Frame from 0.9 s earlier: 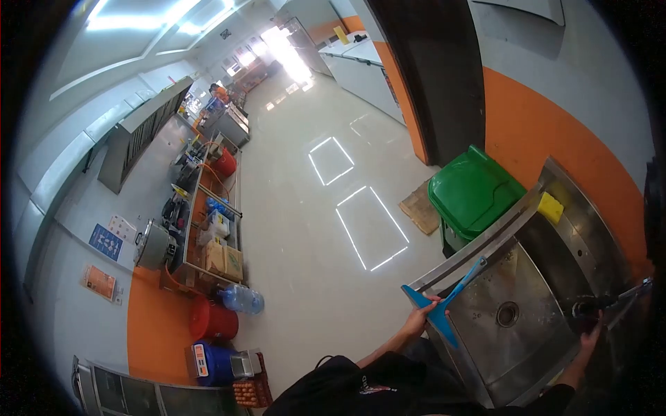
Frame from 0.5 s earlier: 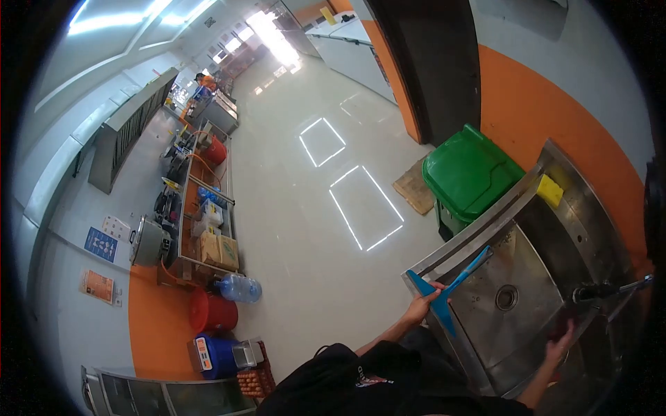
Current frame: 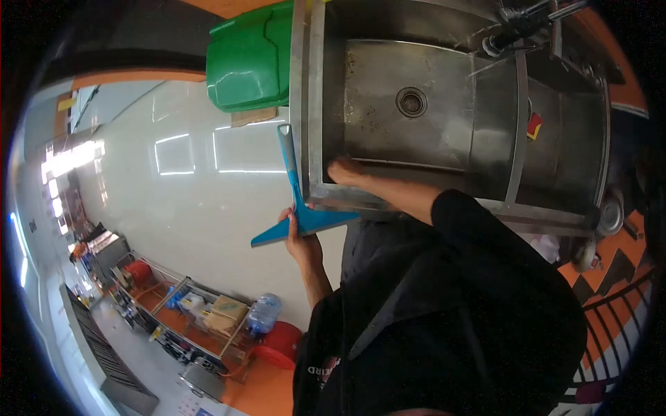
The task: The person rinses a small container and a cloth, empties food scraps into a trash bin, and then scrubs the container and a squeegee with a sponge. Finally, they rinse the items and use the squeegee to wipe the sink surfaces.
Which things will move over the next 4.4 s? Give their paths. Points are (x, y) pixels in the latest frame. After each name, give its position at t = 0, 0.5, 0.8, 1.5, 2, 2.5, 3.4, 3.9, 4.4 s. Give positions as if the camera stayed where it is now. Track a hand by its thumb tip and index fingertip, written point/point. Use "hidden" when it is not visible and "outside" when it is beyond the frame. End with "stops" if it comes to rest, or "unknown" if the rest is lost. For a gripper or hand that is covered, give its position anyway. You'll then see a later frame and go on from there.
blue squeegee: (302, 211) (301, 213) (309, 211) (328, 224) (316, 226) (301, 215) (279, 224) (299, 227) (304, 226)
maroon cloth: (335, 166) (337, 162) (400, 137) (519, 44) (520, 54) (384, 88) (339, 59) (497, 65) (475, 32)
left hand: (290, 216)/(291, 208) (288, 217)/(288, 210) (295, 217)/(295, 209) (316, 229)/(316, 220) (304, 224)/(305, 215) (291, 216)/(293, 206) (267, 225)/(267, 216) (288, 229)/(288, 220) (294, 233)/(295, 223)
right hand: (331, 167)/(334, 170) (333, 165)/(334, 168) (401, 115)/(389, 130) (538, 41)/(524, 29) (524, 54)/(524, 45) (400, 74)/(388, 74) (347, 34)/(337, 41) (494, 42)/(488, 45) (489, 22)/(484, 18)

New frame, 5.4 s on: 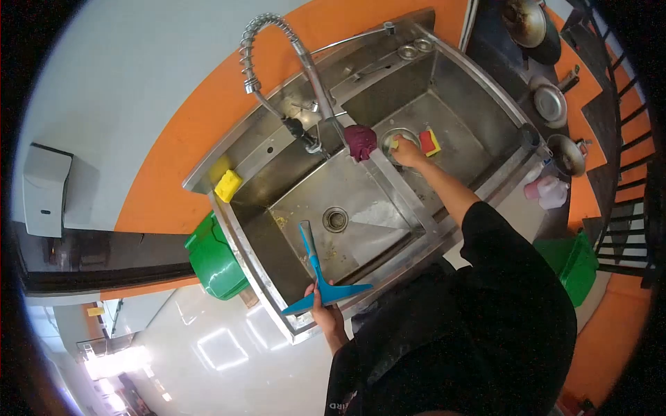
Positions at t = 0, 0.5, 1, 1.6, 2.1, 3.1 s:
blue squeegee: (324, 287) (333, 284) (340, 296) (333, 280) (222, 221) (260, 210)
left hand: (315, 292)/(313, 286) (327, 291)/(322, 287) (334, 302)/(329, 300) (321, 282)/(322, 276) (257, 336)/(263, 313) (432, 332)/(429, 329)
right hand: (390, 150)/(394, 140) (328, 108)/(326, 113) (299, 115)/(295, 114) (354, 232)/(341, 226) (268, 246)/(259, 229) (325, 219)/(314, 209)

